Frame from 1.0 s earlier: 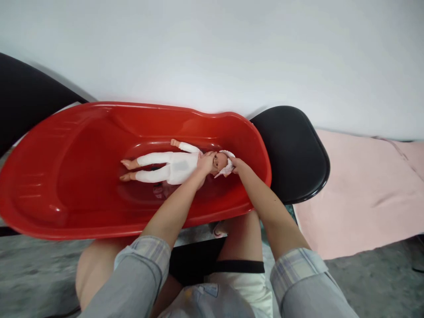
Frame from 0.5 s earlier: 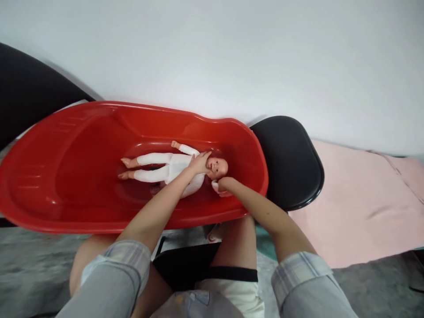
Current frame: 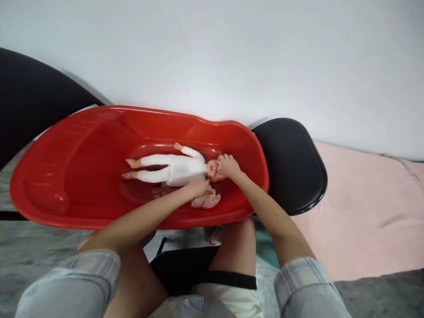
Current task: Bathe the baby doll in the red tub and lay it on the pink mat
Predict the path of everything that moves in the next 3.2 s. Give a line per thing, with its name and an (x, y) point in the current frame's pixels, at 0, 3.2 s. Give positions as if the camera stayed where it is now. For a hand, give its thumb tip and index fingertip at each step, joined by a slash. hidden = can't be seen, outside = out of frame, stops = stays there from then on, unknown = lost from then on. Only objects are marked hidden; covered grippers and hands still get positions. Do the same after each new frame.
pale pink washcloth: (207, 200) (195, 166)
left hand: (210, 191)/(209, 184) (198, 159)/(193, 157)

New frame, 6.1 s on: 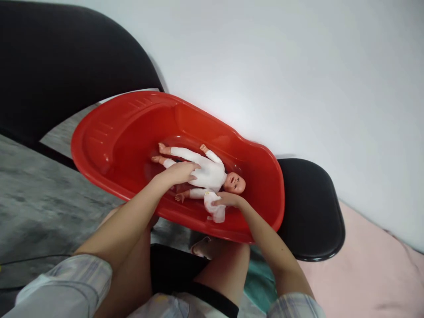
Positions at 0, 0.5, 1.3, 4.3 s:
baby doll with white body: (204, 172) (200, 169) (202, 170) (192, 164)
pale pink washcloth: (214, 206) (203, 198) (184, 158) (178, 163)
left hand: (200, 169)/(199, 167) (182, 159)/(182, 153) (184, 153)/(185, 150) (144, 120)/(145, 122)
right hand: (207, 202)/(207, 199) (201, 188)/(200, 182) unknown

